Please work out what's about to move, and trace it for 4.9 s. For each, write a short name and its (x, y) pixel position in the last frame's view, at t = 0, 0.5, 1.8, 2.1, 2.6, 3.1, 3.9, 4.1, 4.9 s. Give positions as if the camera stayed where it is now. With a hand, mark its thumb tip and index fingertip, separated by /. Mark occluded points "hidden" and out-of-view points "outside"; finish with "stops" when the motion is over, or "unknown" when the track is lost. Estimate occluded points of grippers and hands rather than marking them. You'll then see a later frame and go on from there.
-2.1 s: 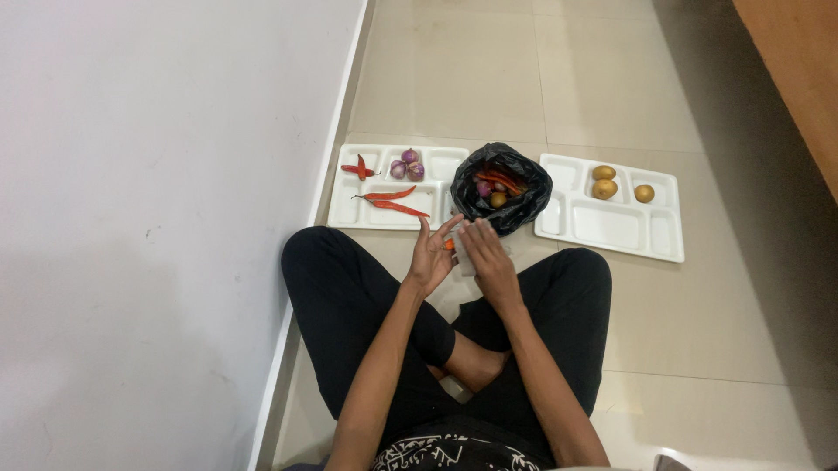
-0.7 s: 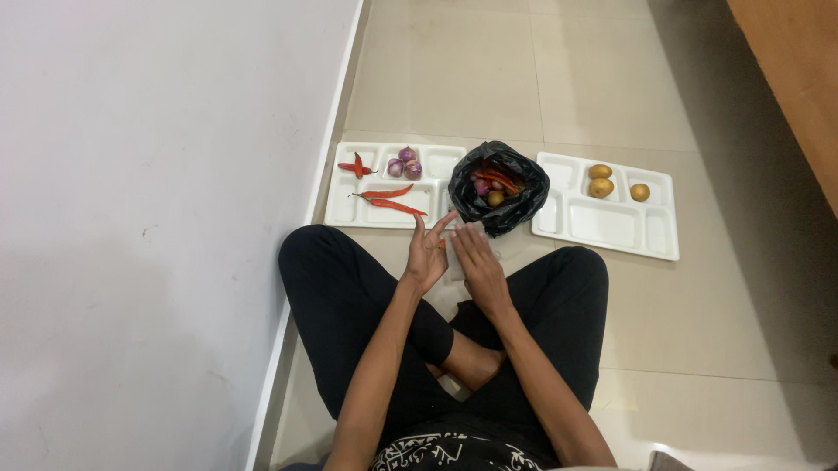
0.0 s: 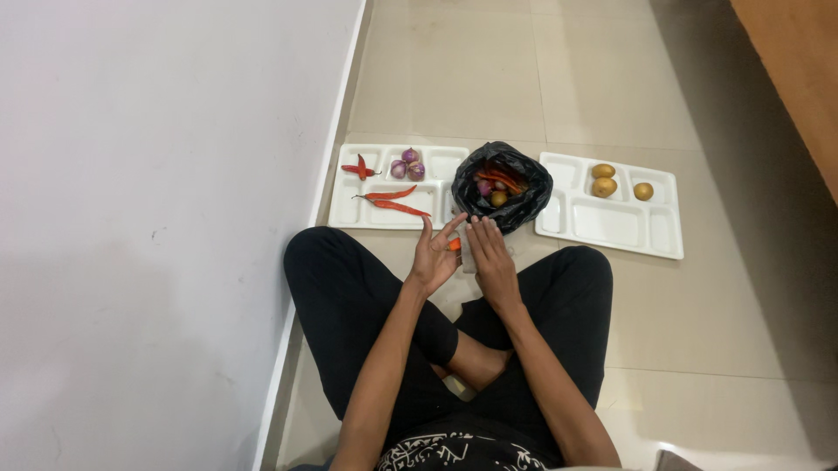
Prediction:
white tissue: (470, 250) (464, 252) (450, 256) (473, 243) (472, 244) (473, 244) (465, 246) (465, 248) (473, 246)
left hand: (423, 216)/(468, 215) (414, 214)/(461, 210) (435, 223)/(466, 223) (442, 219)/(472, 224) (426, 215)/(469, 224) (433, 217)/(469, 224) stops
right hand: (481, 254)/(469, 223) (480, 256)/(463, 226) (461, 263)/(442, 239) (490, 251)/(475, 214) (489, 258)/(473, 220) (488, 251)/(473, 217) (479, 253)/(458, 224) (482, 258)/(459, 225) (489, 257)/(471, 220)

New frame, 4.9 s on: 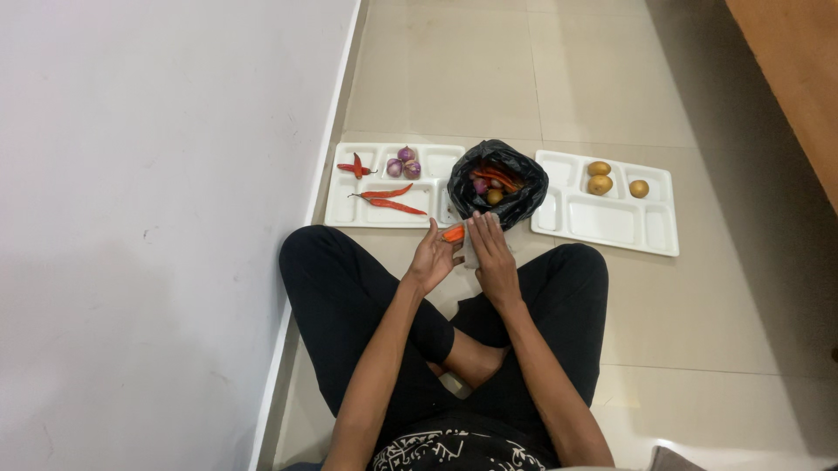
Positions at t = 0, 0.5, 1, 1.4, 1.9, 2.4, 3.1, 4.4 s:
orange-red chili pepper: (457, 233) (448, 230) (456, 229) (463, 227) (472, 226) (475, 226) (453, 232) (454, 235)
white tissue: (471, 245) (457, 251) (459, 252) (456, 252) (450, 255) (452, 255) (465, 248) (466, 248)
right hand: (487, 256)/(470, 219) (473, 256)/(452, 227) (476, 260)/(454, 229) (474, 257)/(452, 227) (461, 264)/(441, 237) (466, 258)/(445, 231) (482, 260)/(461, 224) (482, 258)/(463, 223)

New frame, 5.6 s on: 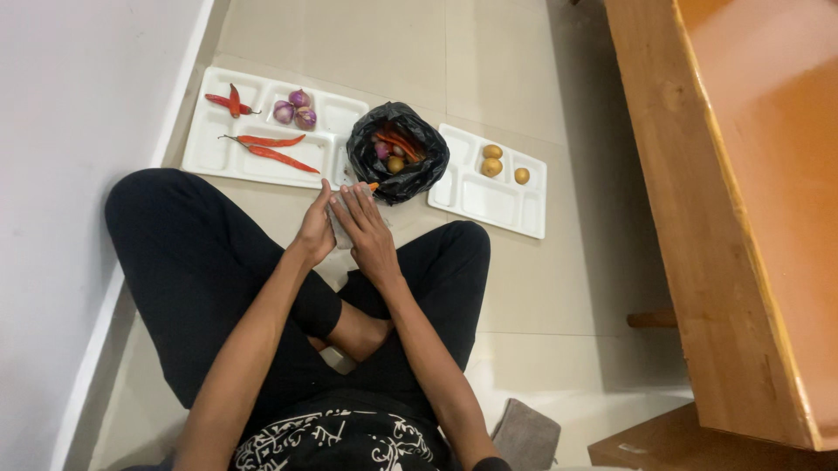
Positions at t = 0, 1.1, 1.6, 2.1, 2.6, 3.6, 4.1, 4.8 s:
orange-red chili pepper: (369, 188) (406, 201) (397, 208) (371, 220) (363, 214) (360, 206) (383, 205) (361, 211)
white tissue: (342, 224) (383, 231) (375, 241) (386, 229) (378, 226) (366, 234) (361, 230) (376, 228)
left hand: (323, 180)/(362, 185) (361, 194)/(383, 203) (352, 200)/(385, 210) (349, 197)/(385, 210) (337, 192)/(376, 204) (351, 199)/(371, 204) (345, 200)/(369, 204) (351, 205)/(369, 210)
right hand: (362, 231)/(332, 196) (397, 239)/(370, 209) (390, 247)/(372, 215) (398, 241)/(383, 205) (393, 236)/(377, 198) (385, 243)/(366, 206) (381, 242)/(361, 206) (391, 240)/(373, 202)

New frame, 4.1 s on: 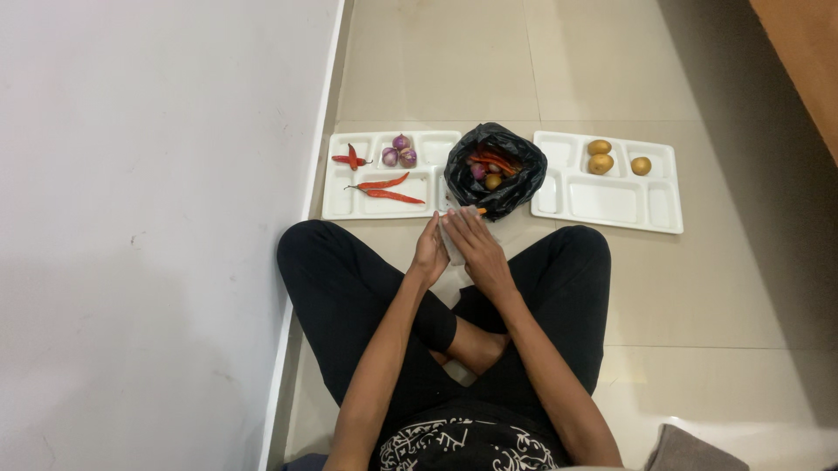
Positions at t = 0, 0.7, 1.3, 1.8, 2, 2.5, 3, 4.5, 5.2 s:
orange-red chili pepper: (473, 213) (453, 222) (464, 214) (454, 223) (449, 221) (447, 220) (452, 224) (476, 217) (458, 226)
white tissue: (453, 239) (467, 235) (451, 248) (470, 235) (460, 240) (459, 237) (466, 234) (451, 246) (470, 236)
right hand: (474, 248)/(449, 216) (484, 244)/(460, 211) (468, 252)/(440, 229) (486, 247)/(462, 212) (481, 245)/(456, 214) (478, 244)/(450, 215) (480, 243)/(456, 211) (468, 248)/(445, 221) (486, 241)/(468, 208)

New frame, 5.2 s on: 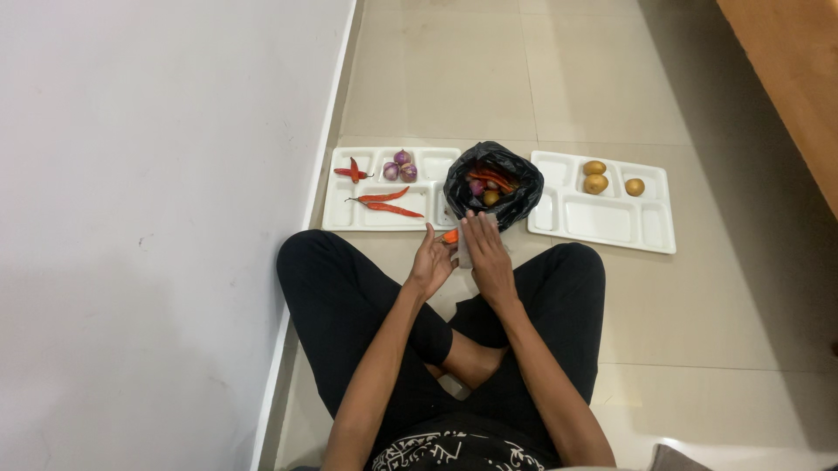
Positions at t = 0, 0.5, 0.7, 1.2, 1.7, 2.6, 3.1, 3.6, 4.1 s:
orange-red chili pepper: (453, 235) (472, 227) (448, 238) (453, 239) (451, 240) (459, 231) (464, 226) (466, 226) hidden
white tissue: (465, 245) (451, 253) (460, 246) (466, 244) (465, 248) (454, 251) (445, 256) (449, 256) (454, 251)
right hand: (481, 251)/(464, 218) (465, 254)/(446, 227) (475, 251)/(457, 220) (481, 252)/(464, 216) (479, 253)/(461, 221) (472, 257)/(451, 225) (462, 263)/(440, 233) (466, 264)/(443, 231) (471, 259)/(447, 226)

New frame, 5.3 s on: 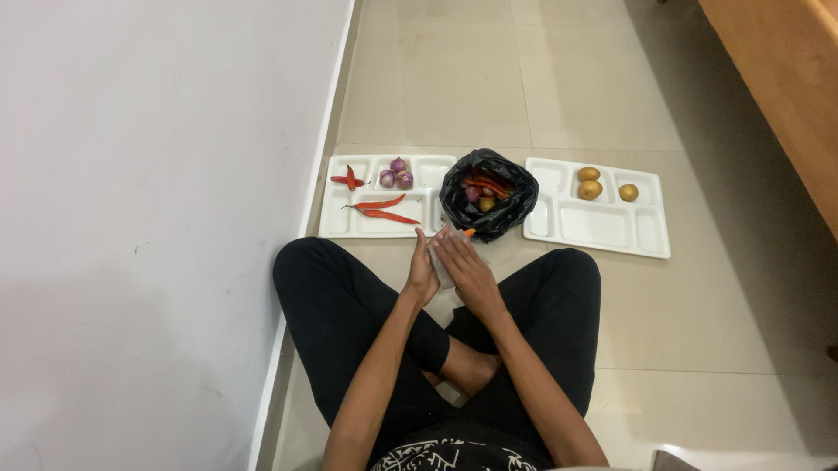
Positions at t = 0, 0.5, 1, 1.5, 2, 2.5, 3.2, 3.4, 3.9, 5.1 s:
orange-red chili pepper: (465, 234) (443, 243) (448, 242) (444, 241) (448, 241) (443, 242) (443, 245) (462, 231) (463, 230) hidden
white tissue: (444, 262) (457, 257) (461, 251) (455, 250) (461, 249) (455, 254) (453, 251) (446, 262) stops
left hand: (417, 230)/(450, 226) (448, 245)/(454, 226) (444, 236)/(457, 232) (427, 231)/(456, 229) (427, 230)/(459, 229) (424, 229)/(457, 228) stops
right hand: (460, 269)/(437, 240) (475, 268)/(454, 233) (482, 266)/(466, 224) (472, 259)/(454, 225) (476, 259)/(459, 224) (473, 263)/(452, 228) (471, 266)/(450, 227) (467, 274)/(443, 235) stops

